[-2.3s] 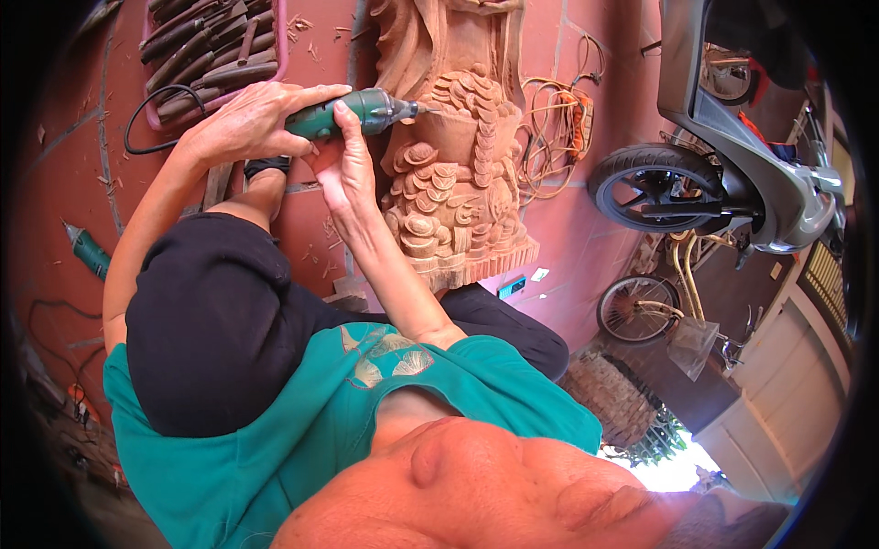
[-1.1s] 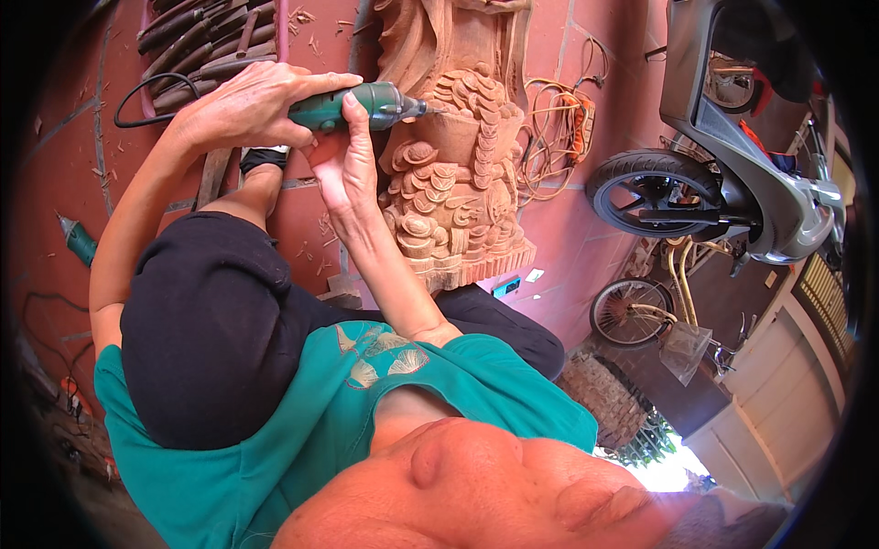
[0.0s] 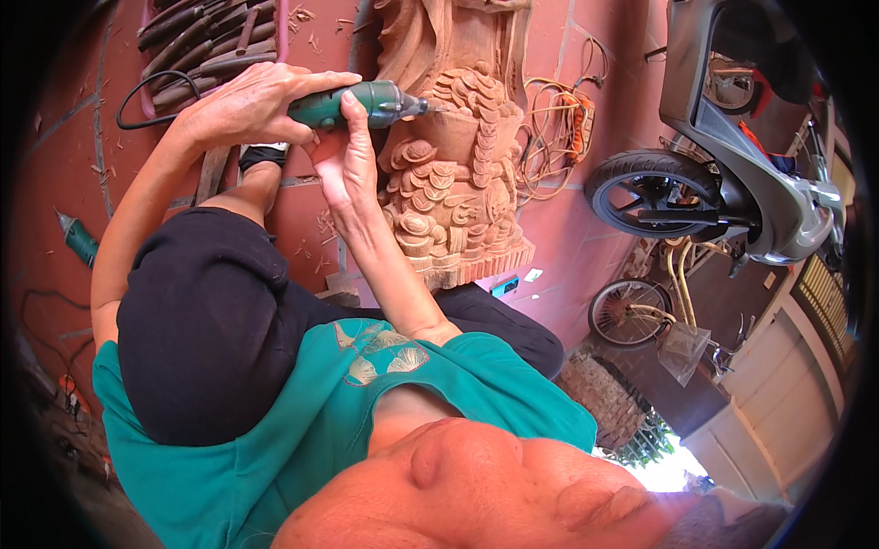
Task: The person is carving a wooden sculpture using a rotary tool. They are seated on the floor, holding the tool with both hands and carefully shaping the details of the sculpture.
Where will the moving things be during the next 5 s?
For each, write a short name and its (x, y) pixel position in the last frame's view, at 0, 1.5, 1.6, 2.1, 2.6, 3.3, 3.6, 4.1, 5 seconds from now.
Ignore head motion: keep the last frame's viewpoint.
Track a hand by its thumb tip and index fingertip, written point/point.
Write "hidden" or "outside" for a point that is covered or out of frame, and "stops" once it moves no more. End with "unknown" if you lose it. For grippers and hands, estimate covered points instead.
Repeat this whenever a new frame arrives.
left hand: (303, 137)/(356, 72) (307, 131)/(360, 69) (308, 132)/(363, 70) (293, 138)/(341, 76) (293, 135)/(338, 73) (297, 134)/(349, 71) (299, 130)/(352, 67) (301, 125)/(355, 64) (301, 119)/(364, 60)

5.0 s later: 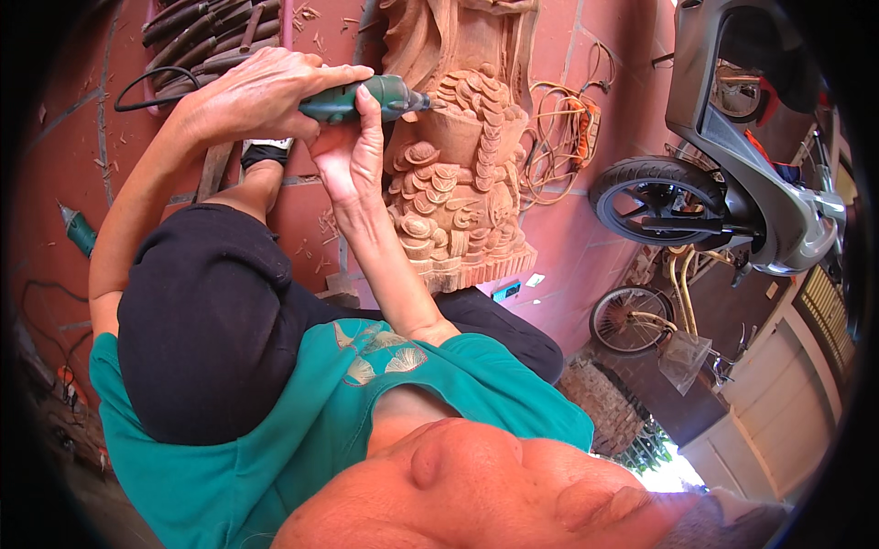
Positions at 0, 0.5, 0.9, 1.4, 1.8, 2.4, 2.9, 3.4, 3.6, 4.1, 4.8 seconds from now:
green rotary tool: (365, 100) (366, 96) (356, 100) (350, 107) (351, 108) (351, 109) (348, 111) (344, 108) (345, 112) (341, 111) (338, 108)
left hand: (303, 121)/(367, 64) (301, 116)/(364, 60) (298, 125)/(353, 66) (291, 136)/(344, 77) (291, 139)/(343, 79) (297, 141)/(344, 81) (299, 143)/(341, 82) (296, 141)/(339, 80) (295, 144)/(339, 83) (289, 143)/(333, 83) (287, 137)/(336, 74)
right hand: (362, 90)/(345, 71) (367, 86)/(347, 63) (349, 92)/(335, 77) (341, 101)/(329, 86) (338, 104)/(328, 90) (338, 106)/(328, 94) (335, 107)/(325, 95) (333, 104)/(323, 93) (334, 108)/(323, 96) (328, 105)/(318, 93) (327, 99)/(318, 86)

